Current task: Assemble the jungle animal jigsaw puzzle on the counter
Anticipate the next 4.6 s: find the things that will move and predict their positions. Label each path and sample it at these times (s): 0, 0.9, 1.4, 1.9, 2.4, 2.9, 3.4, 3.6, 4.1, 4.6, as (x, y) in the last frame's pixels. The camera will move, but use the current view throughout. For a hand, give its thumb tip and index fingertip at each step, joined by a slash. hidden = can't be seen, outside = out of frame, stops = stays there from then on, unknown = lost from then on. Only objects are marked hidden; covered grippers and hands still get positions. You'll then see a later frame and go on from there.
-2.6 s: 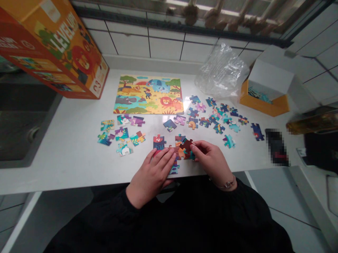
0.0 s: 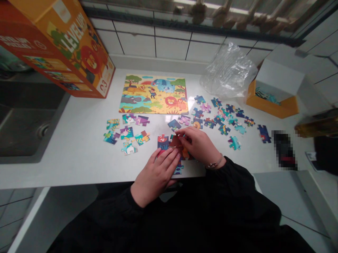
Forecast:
right hand: (181, 138)/(175, 135) (181, 138)/(171, 138) (180, 139)/(172, 139) (182, 139)/(175, 137) (183, 137)/(182, 132) (181, 140)/(177, 137) (178, 148)/(174, 142) (178, 150)/(174, 141) (178, 149)/(178, 135) (180, 147)/(180, 134)

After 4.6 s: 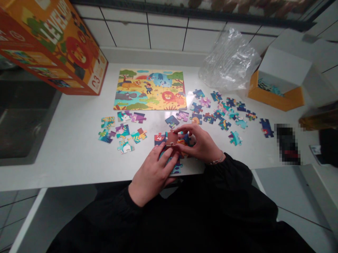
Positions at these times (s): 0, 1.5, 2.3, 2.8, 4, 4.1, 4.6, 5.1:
left hand: (172, 175)/(178, 154) (171, 174)/(178, 154) (171, 173)/(178, 154) (173, 174)/(179, 153) (173, 175)/(178, 153) (174, 175)/(178, 153) (178, 175)/(177, 149) (138, 138)/(134, 131)
right hand: (177, 145)/(177, 131) (176, 144)/(172, 142) (176, 144)/(172, 143) (188, 137)/(177, 129) (188, 137)/(179, 137) (192, 139)/(183, 137) (214, 152)/(207, 149) (212, 150)/(207, 149)

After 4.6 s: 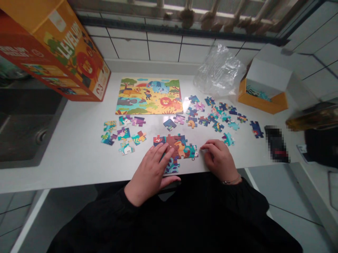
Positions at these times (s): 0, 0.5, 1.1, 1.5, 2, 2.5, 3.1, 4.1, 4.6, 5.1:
yellow and green striped puzzle piece: (138, 138) (138, 138) (154, 142) (182, 161) (184, 163) (184, 164) (183, 165) (185, 165) (185, 165) hidden
turquoise puzzle piece: (228, 139) (228, 139) (228, 139) (228, 139) (228, 139) (228, 139) (228, 139) (228, 139) (226, 139) (215, 141)
left hand: (175, 174)/(174, 150) (138, 140)/(134, 134) (153, 145)/(145, 146) (182, 165)/(173, 165) (180, 167)/(177, 167) (178, 174)/(178, 164) (179, 176)/(182, 163) (177, 171)/(181, 163) (182, 172)/(185, 163) (181, 170)/(185, 163)
right hand: (208, 152)/(201, 149) (207, 150)/(202, 149) (206, 150)/(202, 148) (184, 176)/(185, 162) (189, 169)/(187, 166) (191, 171)/(188, 167) (188, 173)/(186, 171) (214, 150)/(214, 151) (224, 143)/(232, 136) (215, 145)/(220, 138)

